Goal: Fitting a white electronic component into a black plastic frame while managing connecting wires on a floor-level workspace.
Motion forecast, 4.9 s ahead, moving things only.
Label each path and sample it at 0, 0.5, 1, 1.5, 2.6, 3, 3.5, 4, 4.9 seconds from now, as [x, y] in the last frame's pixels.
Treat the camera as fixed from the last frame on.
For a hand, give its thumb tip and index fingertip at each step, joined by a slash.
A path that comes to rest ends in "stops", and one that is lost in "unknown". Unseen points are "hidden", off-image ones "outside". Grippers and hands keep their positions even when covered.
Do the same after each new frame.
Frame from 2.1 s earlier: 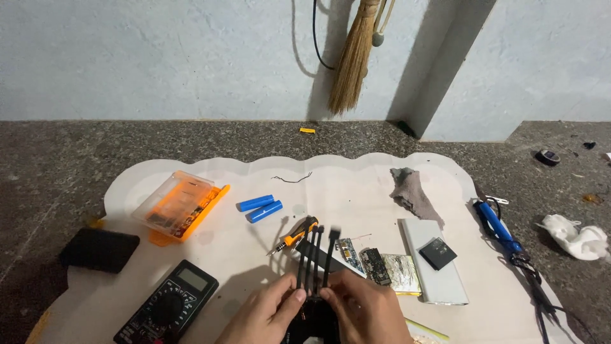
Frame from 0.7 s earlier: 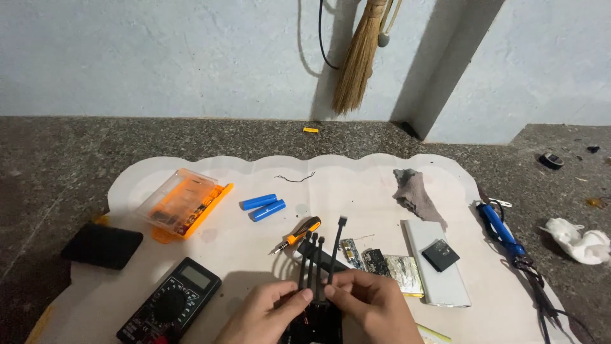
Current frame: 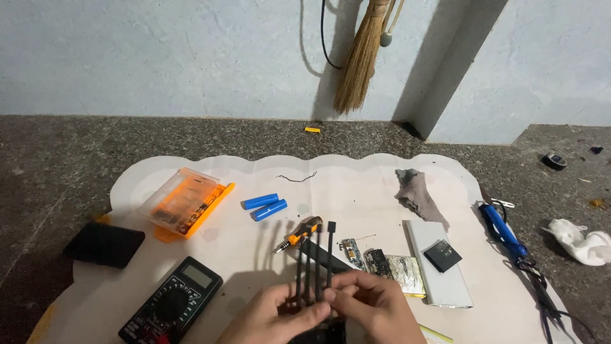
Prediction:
black plastic power bank frame with cables: [320, 332] [318, 332] [288, 323] [304, 310] [295, 288] [295, 293] [295, 301] [302, 303] [303, 312]
white plastic electronic component: [325, 259] [325, 259] [331, 264] [406, 246] [337, 307] [326, 302] [324, 302] [330, 308] [344, 309]
left hand: [327, 306]/[332, 293] [327, 302]/[336, 308] [288, 268]/[316, 282] [261, 248]/[297, 255] [258, 273]/[296, 267] [266, 272]/[298, 274] [265, 275]/[300, 280] [272, 281]/[306, 283] [272, 282]/[305, 285]
right hand: [327, 295]/[326, 290] [332, 284]/[327, 280] [328, 282]/[342, 245] [410, 260]/[392, 230] [328, 324]/[352, 296] [314, 320]/[337, 286] [310, 322]/[333, 289] [318, 329]/[335, 292] [335, 330]/[353, 292]

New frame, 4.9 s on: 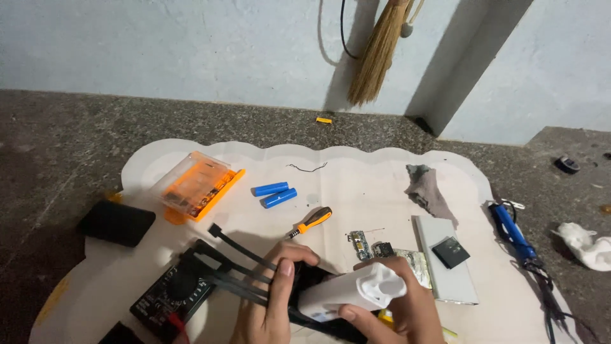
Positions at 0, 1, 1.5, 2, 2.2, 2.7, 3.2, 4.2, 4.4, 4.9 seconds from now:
black plastic power bank frame with cables: [313, 291] [301, 290] [306, 296] [301, 296] [304, 298] [301, 299] [302, 299] [302, 288] [296, 270] [315, 271]
white plastic electronic component: [350, 292] [332, 280] [339, 284] [334, 292] [342, 295] [339, 297] [337, 301] [379, 267] [406, 266] [327, 301]
left hand: [284, 260]/[315, 266] [280, 248]/[308, 255] [275, 250]/[303, 257] [268, 252]/[302, 265] [268, 250]/[300, 266] [265, 250]/[298, 267] [264, 251]/[296, 268] [259, 251]/[295, 255] [251, 251]/[287, 249] [263, 245]/[295, 246]
right hand: [341, 312]/[360, 276] [316, 297]/[337, 281] [323, 303]/[340, 282] [324, 315]/[337, 290] [327, 317]/[341, 290] [326, 321]/[341, 296] [324, 324]/[337, 298] [359, 290]/[384, 253] [388, 266]/[419, 253] [321, 314]/[307, 290]

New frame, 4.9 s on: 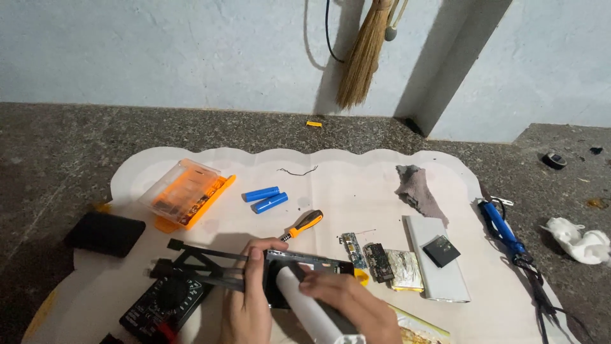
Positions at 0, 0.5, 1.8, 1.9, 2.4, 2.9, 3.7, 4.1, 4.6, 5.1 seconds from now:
black plastic power bank frame with cables: [305, 277] [315, 282] [304, 280] [314, 283] [306, 280] [293, 282] [283, 276] stops
white plastic electronic component: [315, 308] [296, 301] [294, 299] [290, 302] [289, 299] [299, 299] [312, 292] [311, 295] [318, 291] [316, 291]
left hand: [253, 253]/[286, 253] [259, 260]/[294, 257] [247, 258]/[282, 256] [251, 260]/[287, 257] [244, 260]/[285, 255] [233, 259]/[272, 254] [222, 262]/[264, 254] stops
right hand: [309, 321]/[296, 297] [298, 304]/[281, 296] [299, 312]/[282, 296] [299, 314]/[281, 299] [298, 329]/[281, 302] [310, 315]/[285, 293] [313, 320]/[296, 282] [309, 322]/[293, 289] [312, 317]/[303, 279] [304, 313]/[304, 278]

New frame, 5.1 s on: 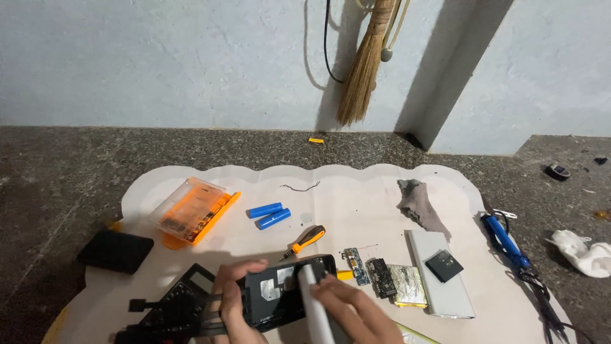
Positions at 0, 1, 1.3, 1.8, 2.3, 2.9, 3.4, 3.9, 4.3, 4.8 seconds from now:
black plastic power bank frame with cables: [287, 291] [315, 301] [316, 299] [315, 300] [317, 299] [315, 301] [313, 300] [316, 303] [320, 306] [319, 309]
white plastic electronic component: [318, 306] [359, 299] [358, 300] [359, 297] [362, 293] [361, 295] [360, 297] [365, 294] [368, 292] [361, 301]
left hand: [230, 279]/[264, 270] [292, 297]/[309, 287] [294, 297]/[317, 287] [287, 292]/[309, 284] [285, 293]/[309, 282] [289, 297]/[314, 282] [285, 294]/[308, 278] [287, 298]/[312, 281] stops
right hand: [307, 328]/[307, 293] [335, 296]/[347, 279] [331, 301]/[349, 278] [335, 299]/[350, 278] [338, 298]/[354, 277] [340, 300]/[350, 281] [338, 299]/[351, 280] [342, 298]/[356, 277] [351, 300]/[359, 283] [339, 309]/[349, 302]

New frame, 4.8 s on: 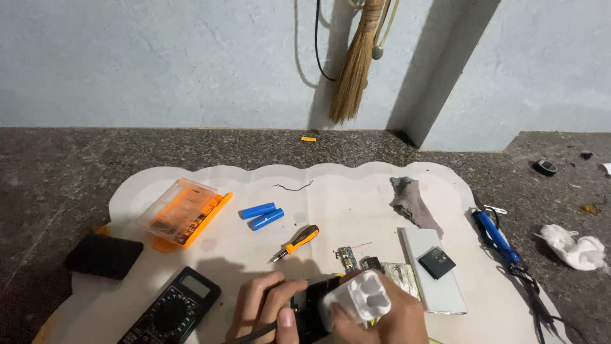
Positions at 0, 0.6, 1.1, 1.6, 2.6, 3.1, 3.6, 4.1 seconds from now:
black plastic power bank frame with cables: [313, 310] [288, 310] [283, 322] [270, 312] [278, 316] [280, 317] [281, 315] [273, 310]
white plastic electronic component: [355, 300] [349, 304] [331, 323] [318, 315] [320, 329] [330, 322] [327, 325] [313, 320]
left hand: [281, 303]/[307, 286] [243, 274]/[277, 274] [246, 288]/[283, 294] [225, 275]/[265, 285] [232, 284]/[272, 287] stops
right hand: [333, 309]/[343, 301] [337, 329]/[337, 293] outside/[327, 317] [306, 335]/[315, 301] [311, 340]/[317, 321] outside/[327, 310] [313, 342]/[319, 318] [296, 342]/[307, 306]

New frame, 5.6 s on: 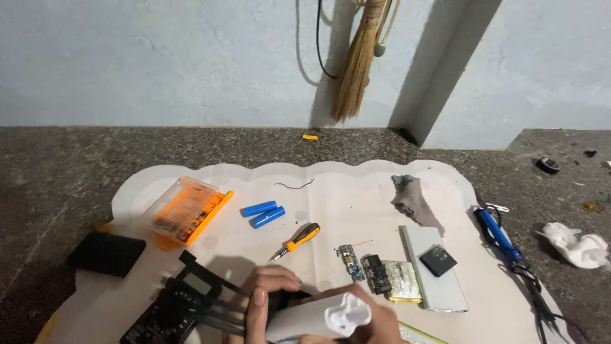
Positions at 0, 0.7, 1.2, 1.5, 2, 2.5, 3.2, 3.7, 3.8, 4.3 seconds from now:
black plastic power bank frame with cables: [283, 306] [288, 306] [287, 306] [287, 307] [286, 312] [283, 313] [277, 310] [276, 321] [274, 319] [280, 296]
white plastic electronic component: [318, 318] [317, 316] [315, 321] [321, 318] [322, 317] [328, 325] [324, 324] [333, 329] [342, 315] [383, 270]
left hand: [267, 295]/[297, 289] [254, 281]/[297, 290] [251, 286]/[296, 289] [244, 284]/[293, 287] [244, 283]/[296, 290] [234, 279]/[282, 282] [229, 277]/[274, 277] [233, 274]/[282, 289] [233, 273]/[280, 288] [239, 255]/[259, 256]
right hand: [295, 308]/[309, 301] [304, 331]/[322, 310] [308, 330]/[320, 311] [315, 334]/[328, 316] [299, 336]/[329, 315] [321, 343]/[331, 323] [309, 341]/[331, 319] [335, 343]/[330, 321] [333, 333]/[339, 303] [377, 263]/[379, 266]

